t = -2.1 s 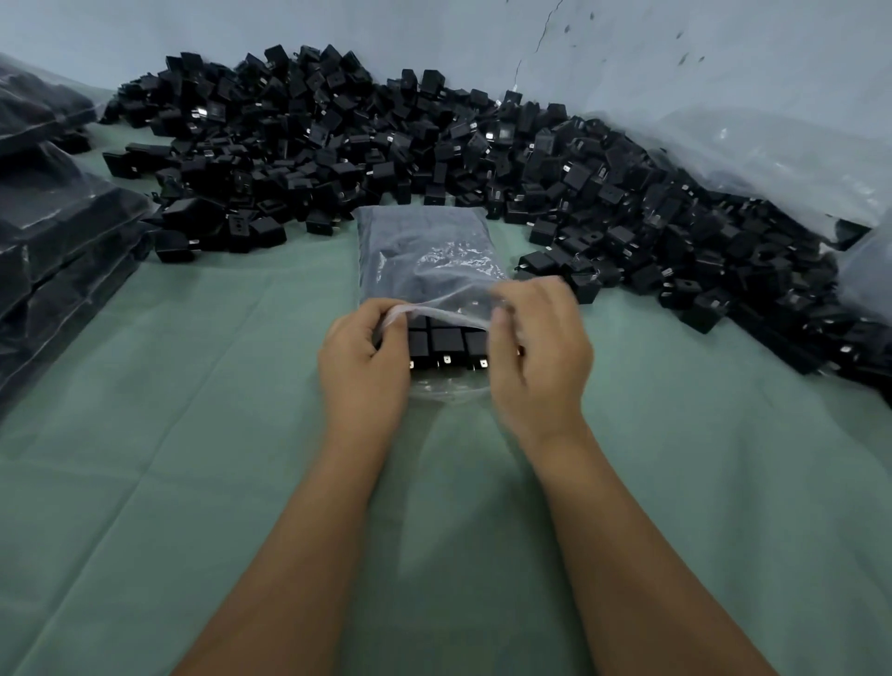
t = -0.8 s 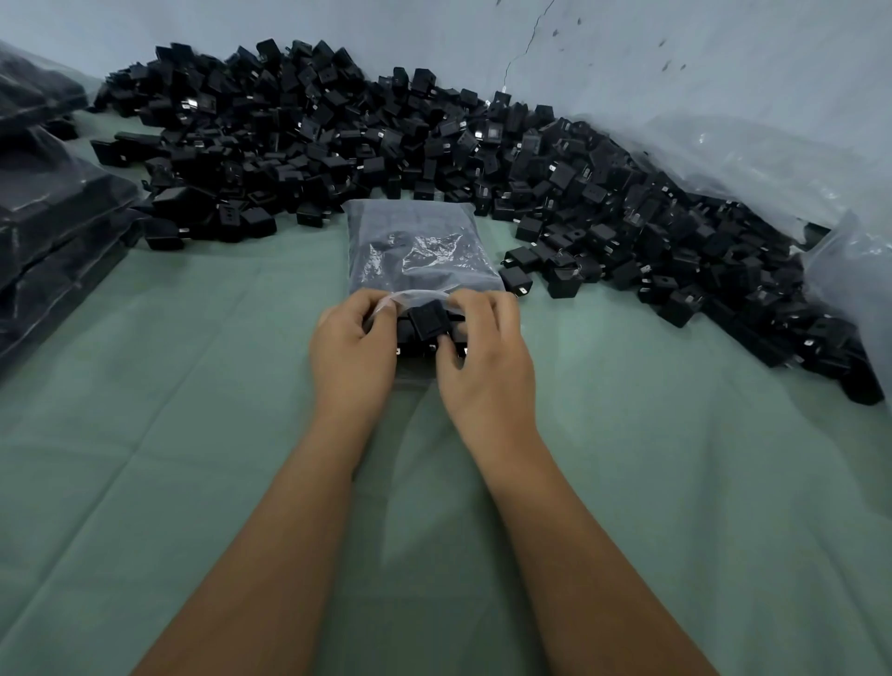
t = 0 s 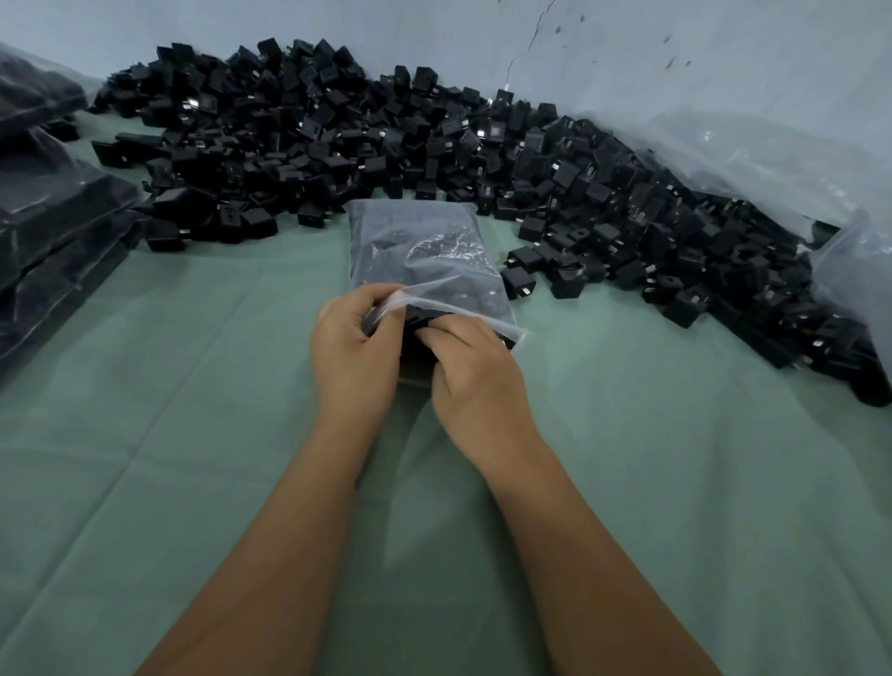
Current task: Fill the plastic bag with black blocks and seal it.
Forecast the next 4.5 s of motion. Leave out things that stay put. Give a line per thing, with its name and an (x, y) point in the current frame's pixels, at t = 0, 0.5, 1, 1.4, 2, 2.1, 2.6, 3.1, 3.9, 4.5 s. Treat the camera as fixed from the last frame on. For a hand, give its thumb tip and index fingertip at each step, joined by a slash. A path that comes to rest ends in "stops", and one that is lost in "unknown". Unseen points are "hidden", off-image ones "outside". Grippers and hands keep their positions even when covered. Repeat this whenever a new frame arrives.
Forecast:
left hand: (396, 300)/(411, 287) (401, 315)/(411, 276) (405, 312)/(415, 280) (408, 307)/(423, 285) (403, 307)/(419, 295) (404, 307)/(420, 294) (403, 308)/(418, 298) (402, 308)/(419, 301) stops
right hand: (447, 351)/(425, 335) (397, 314)/(390, 322) (396, 309)/(398, 328) (438, 323)/(425, 310) (532, 289)/(513, 281) (529, 291)/(511, 283) (549, 306)/(523, 302) (529, 297)/(506, 287) (542, 293)/(526, 284) (530, 295)/(520, 316)

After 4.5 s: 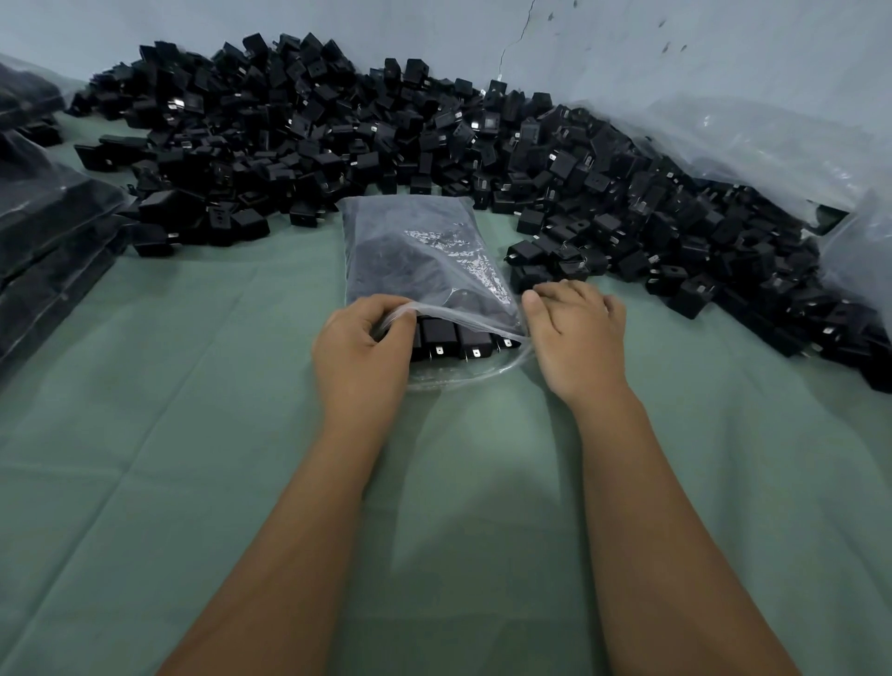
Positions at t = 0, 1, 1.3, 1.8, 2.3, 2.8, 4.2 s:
black charger block: (528, 279) (538, 274) (471, 334) (428, 332) hidden hidden hidden
black charger block: (569, 270) (569, 270) (569, 270) (569, 270) (569, 270) (569, 270) (569, 300)
left hand: (405, 312)/(421, 304) (404, 308)/(419, 307) (404, 309)/(422, 304) (401, 306)/(414, 293) (408, 307)/(419, 279) (408, 309)/(424, 282) (402, 303)/(420, 302)
right hand: (532, 290)/(522, 311) (565, 284)/(551, 312) (511, 316)/(497, 346) (441, 352)/(438, 328) (414, 313)/(418, 322) (414, 318)/(408, 314) (595, 312)/(601, 345)

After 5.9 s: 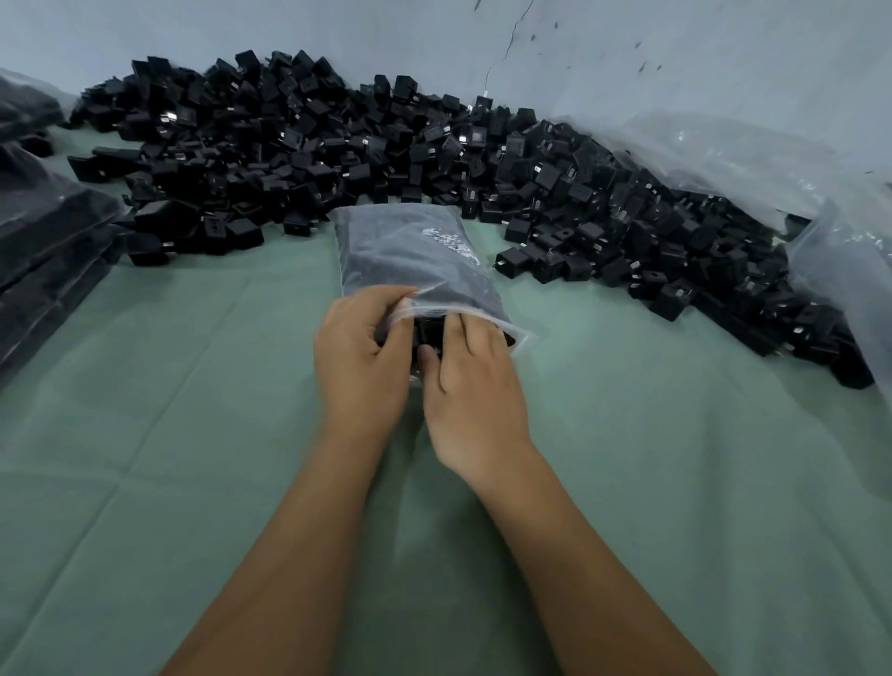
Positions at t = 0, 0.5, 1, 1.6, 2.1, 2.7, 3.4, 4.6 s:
black charger block: hidden hidden hidden hidden (570, 305) (423, 354) (416, 346) (428, 335)
left hand: (402, 306)/(419, 285) (409, 312)/(423, 296) (405, 310)/(422, 296) (390, 305)/(409, 306) (389, 306)/(412, 308) (390, 305)/(408, 293) (389, 308)/(407, 302) (403, 319)/(408, 311)

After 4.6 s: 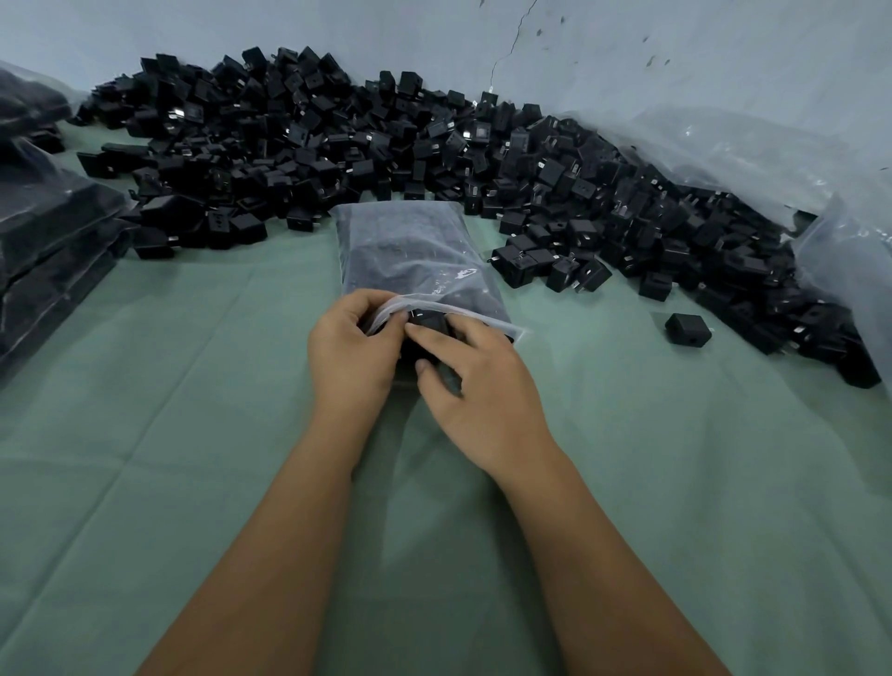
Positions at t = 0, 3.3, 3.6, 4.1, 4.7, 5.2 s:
black charger block: (687, 330) (687, 330) (687, 330) (575, 275) (534, 302) (420, 329)
left hand: (401, 313)/(407, 305) (399, 310)/(408, 281) (394, 301)/(415, 298) (394, 302)/(406, 319) (398, 302)/(415, 298) (391, 300)/(399, 282)
right hand: (421, 359)/(410, 321) (399, 334)/(387, 327) (517, 290)/(502, 283) (564, 292)/(576, 275) (516, 320)/(536, 282) (425, 353)/(436, 308)

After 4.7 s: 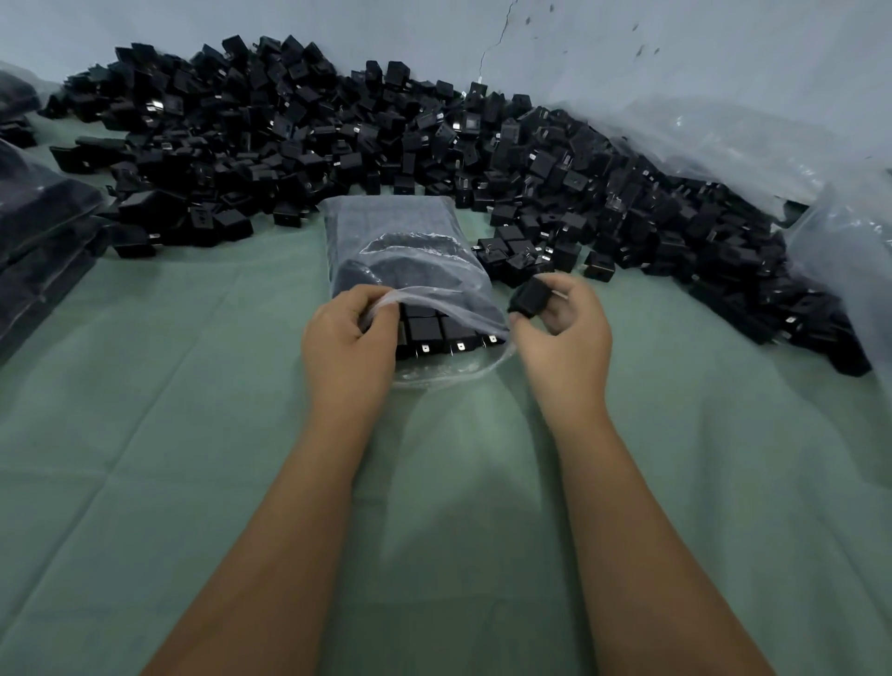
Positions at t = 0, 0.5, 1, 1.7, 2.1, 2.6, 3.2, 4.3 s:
black charger block: (530, 297) (414, 326) (416, 323) hidden hidden hidden hidden hidden
black charger block: hidden (538, 277) (538, 277) (538, 277) (538, 277) (541, 272) (516, 285) (414, 330)
left hand: (391, 299)/(408, 294) (384, 297)/(391, 279) (387, 297)/(400, 280) (389, 308)/(401, 280) (391, 308)/(402, 280) (395, 299)/(408, 287) (393, 303)/(407, 294) (395, 296)/(405, 283)
right hand: (511, 315)/(531, 277) (419, 350)/(430, 304) (437, 331)/(437, 304) (398, 322)/(401, 320) (400, 327)/(396, 320) (542, 276)/(558, 234) (493, 295)/(520, 266) (409, 358)/(424, 318)

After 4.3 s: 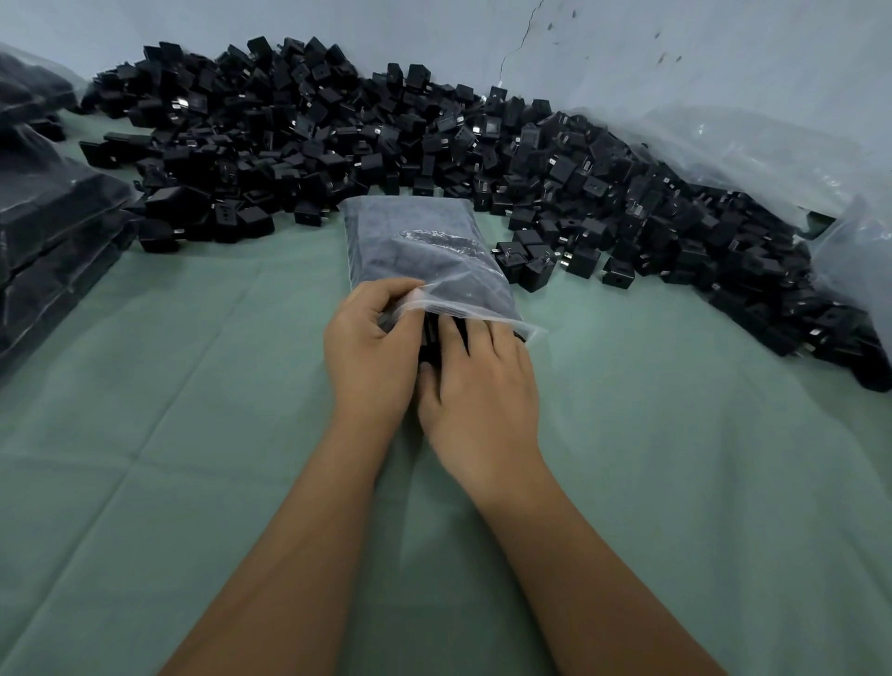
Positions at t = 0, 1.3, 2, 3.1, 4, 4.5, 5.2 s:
clear plastic zip bag: (426, 273) (428, 274) (430, 305) (421, 303) (422, 301) (427, 303) (433, 302)
left hand: (417, 297)/(428, 284) (422, 308)/(432, 293) (320, 381)/(387, 338) (362, 370)/(372, 357) (383, 382)/(390, 359) (386, 375)/(392, 369) (400, 385)/(397, 380)
right hand: (428, 359)/(444, 320) (421, 329)/(405, 309) (527, 353)/(513, 346) (493, 368)/(495, 367) (491, 354)/(485, 358) (470, 365)/(479, 365) (487, 351)/(489, 357)

